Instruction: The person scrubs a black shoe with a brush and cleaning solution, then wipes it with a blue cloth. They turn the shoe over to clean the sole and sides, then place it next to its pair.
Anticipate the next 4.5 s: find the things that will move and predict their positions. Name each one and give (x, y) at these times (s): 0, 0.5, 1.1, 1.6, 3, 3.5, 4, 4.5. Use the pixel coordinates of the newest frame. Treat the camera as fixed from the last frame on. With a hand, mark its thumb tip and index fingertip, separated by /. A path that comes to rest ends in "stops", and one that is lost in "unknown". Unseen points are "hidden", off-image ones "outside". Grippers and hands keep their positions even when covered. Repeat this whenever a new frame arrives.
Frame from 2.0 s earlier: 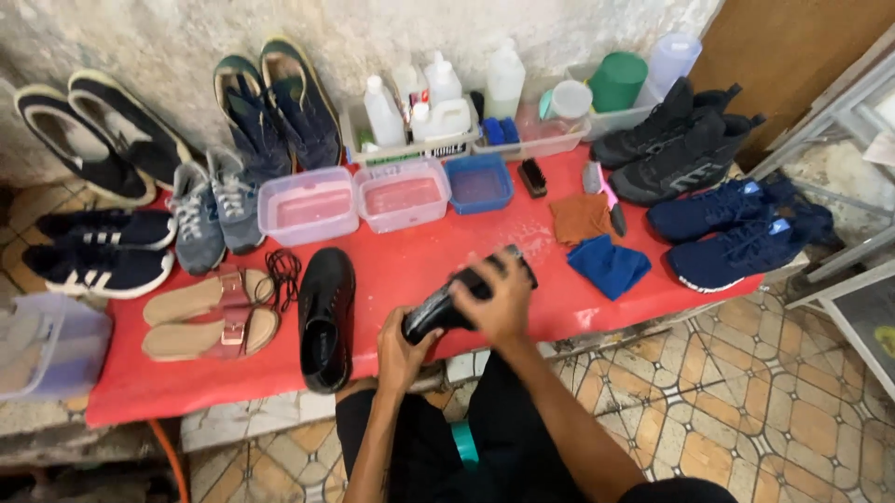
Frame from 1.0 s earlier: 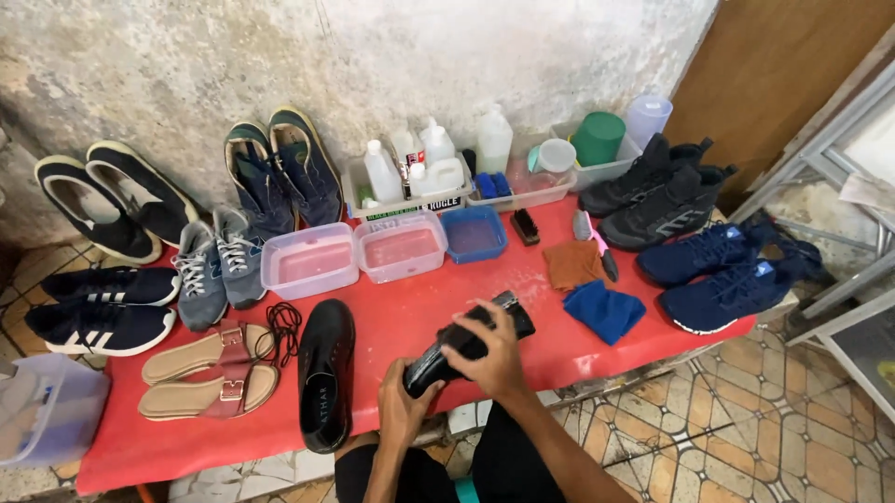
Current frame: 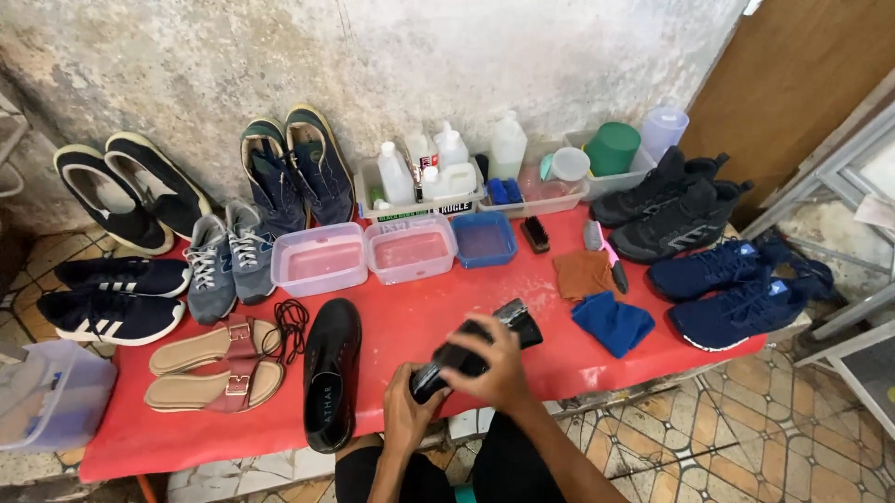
black leather shoe: (471, 352) (471, 356) (474, 355) (459, 338) (459, 325) stops
black scrubbing brush: (463, 354) (475, 336) (518, 315) (499, 305) (463, 307) (491, 290) (488, 290) (476, 292)
left hand: (447, 388)/(429, 374) (447, 388)/(428, 372) (451, 383)/(431, 360) (435, 357)/(421, 341) (436, 320)/(419, 324) stops
right hand: (443, 373)/(450, 338) (458, 343)/(465, 318) (501, 320)/(514, 300) (483, 313)/(494, 291) (444, 319)/(456, 292) (471, 300)/(486, 276) (471, 295)/(483, 273) (457, 307)/(463, 278)

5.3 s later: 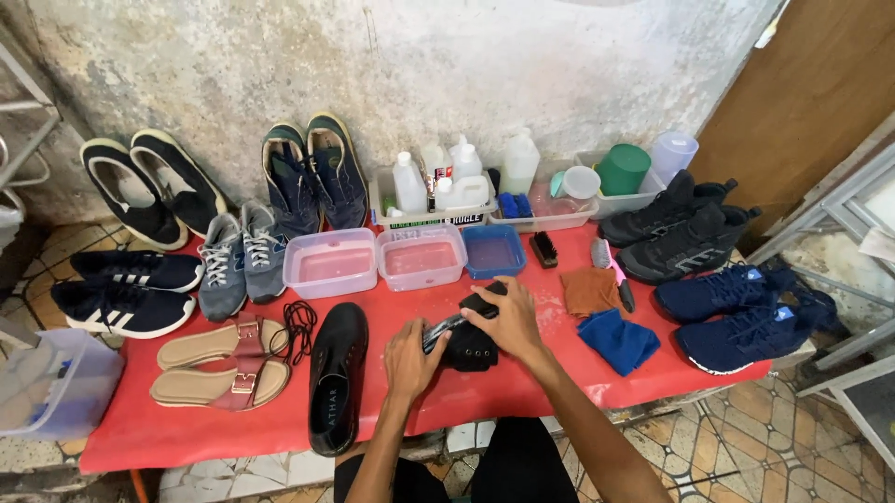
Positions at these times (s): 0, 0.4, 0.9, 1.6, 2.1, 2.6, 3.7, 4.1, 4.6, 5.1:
black scrubbing brush: (484, 299) (507, 297) (474, 312) (459, 321) (468, 312) (457, 320) (444, 324) (446, 320) (450, 311) (446, 322)
left hand: (448, 332)/(429, 334) (449, 331)/(430, 334) (451, 343)/(427, 337) (447, 340)/(426, 337) (443, 343)/(424, 337) (436, 355)/(422, 339) stops
right hand: (465, 314)/(473, 288) (489, 303)/(505, 282) (457, 320)/(468, 298) (441, 331)/(452, 307) (449, 322)/(462, 297) (437, 330)/(449, 308) (427, 335)/(438, 314) (428, 335)/(440, 313) (431, 318)/(445, 301) (428, 337)/(433, 314)

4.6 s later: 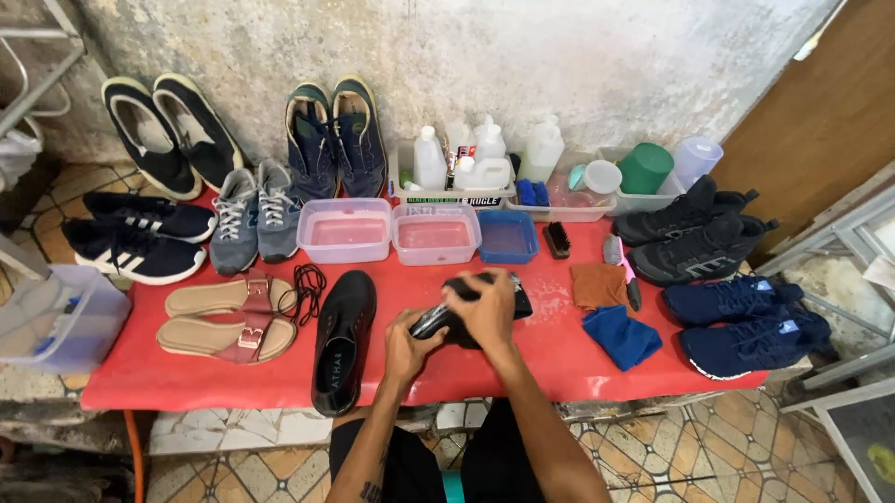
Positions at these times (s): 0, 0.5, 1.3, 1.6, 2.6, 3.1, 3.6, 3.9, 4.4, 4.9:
black scrubbing brush: (466, 288) (461, 298) (502, 280) (492, 282) (498, 275) stops
right hand: (446, 293)/(461, 277) (442, 311)/(450, 288) (485, 289)/(494, 267) (475, 294)/(482, 270) (484, 286)/(492, 264) (484, 288)/(499, 269) (491, 284)/(509, 263) (483, 288)/(500, 269) stops

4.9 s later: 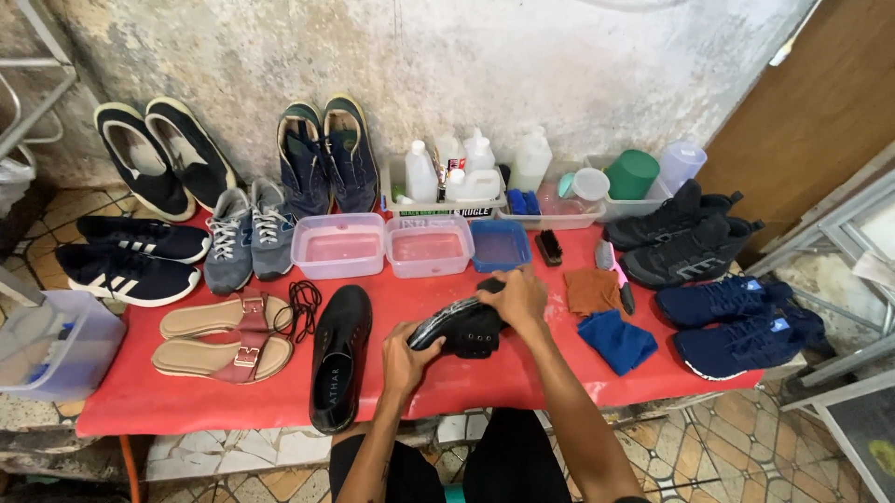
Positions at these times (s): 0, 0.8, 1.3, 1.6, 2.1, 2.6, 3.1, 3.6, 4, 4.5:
black scrubbing brush: (492, 286) (496, 286) (494, 290) (496, 288) (473, 300) (447, 310) (445, 306) (421, 328) (421, 325) (452, 306)
left hand: (444, 338)/(432, 324) (446, 339)/(433, 325) (443, 337)/(431, 325) (445, 340)/(433, 326) (446, 338)/(432, 326) (439, 341)/(429, 332) (442, 341)/(430, 338) (425, 362)/(409, 339) (425, 355)/(412, 342) (445, 336)/(428, 314)
right hand: (477, 298)/(494, 276) (484, 294)/(497, 275) (476, 297)/(488, 279) (481, 295)/(492, 275) (455, 309)/(463, 285) (427, 331)/(432, 301) (422, 323)/(442, 291) (401, 346)/(406, 317) (404, 346)/(408, 313) (431, 323)/(438, 285)

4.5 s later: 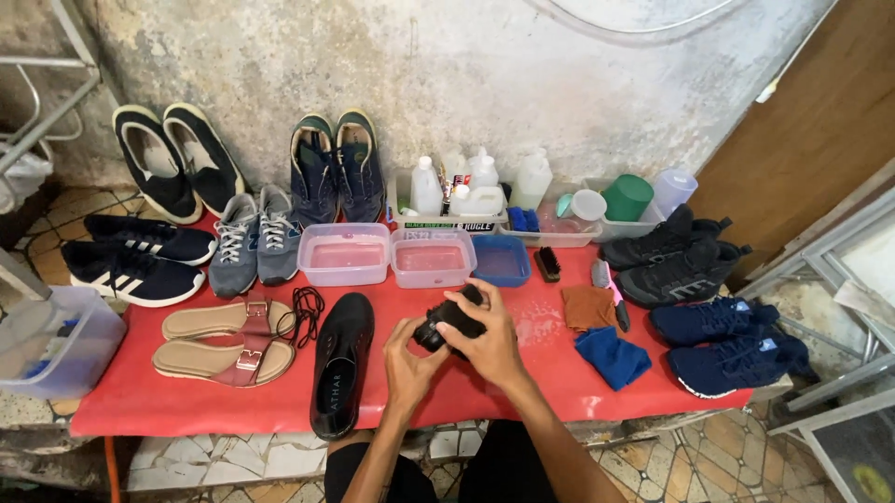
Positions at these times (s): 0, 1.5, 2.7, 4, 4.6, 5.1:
black scrubbing brush: (460, 313) (478, 304) (469, 310) (463, 326) (455, 319) (446, 335)
left hand: (451, 342)/(435, 321) (450, 357)/(431, 332) (450, 364)/(430, 336) (448, 363)/(429, 333) (445, 367)/(426, 337) (440, 365)/(433, 361)
right hand: (439, 329)/(447, 292) (463, 306)/(471, 286) (446, 316)/(461, 295) (443, 339)/(450, 311) (436, 332)/(463, 294) (428, 352)/(428, 325)

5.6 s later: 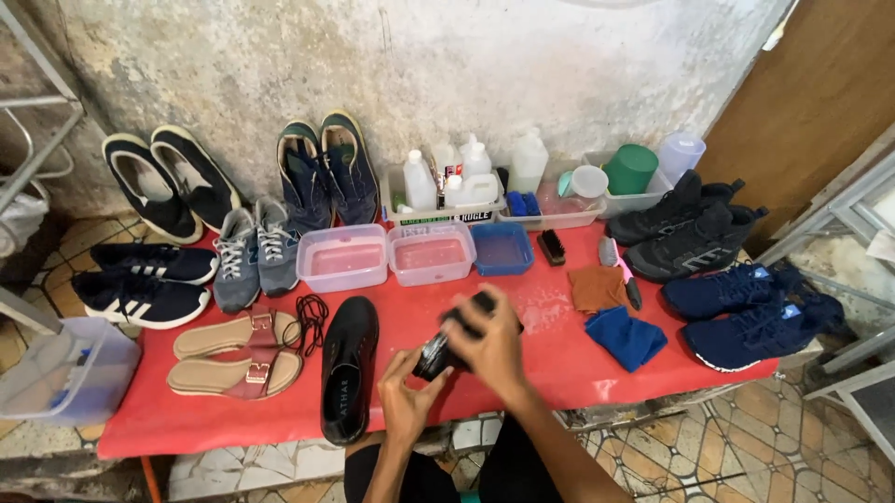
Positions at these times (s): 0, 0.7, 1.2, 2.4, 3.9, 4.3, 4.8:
black scrubbing brush: (467, 314) (454, 329) (447, 340) (458, 333) (478, 311) (473, 311) (500, 300)
left hand: (450, 368)/(430, 342) (445, 370)/(430, 348) (439, 374)/(430, 352) (448, 374)/(431, 352) (445, 377)/(428, 361) stops
right hand: (450, 324)/(458, 298) (437, 349)/(444, 316) (429, 359)/(431, 330) (438, 358)/(467, 308) (460, 317)/(464, 295) (454, 324)/(460, 299) (482, 304)/(491, 285)

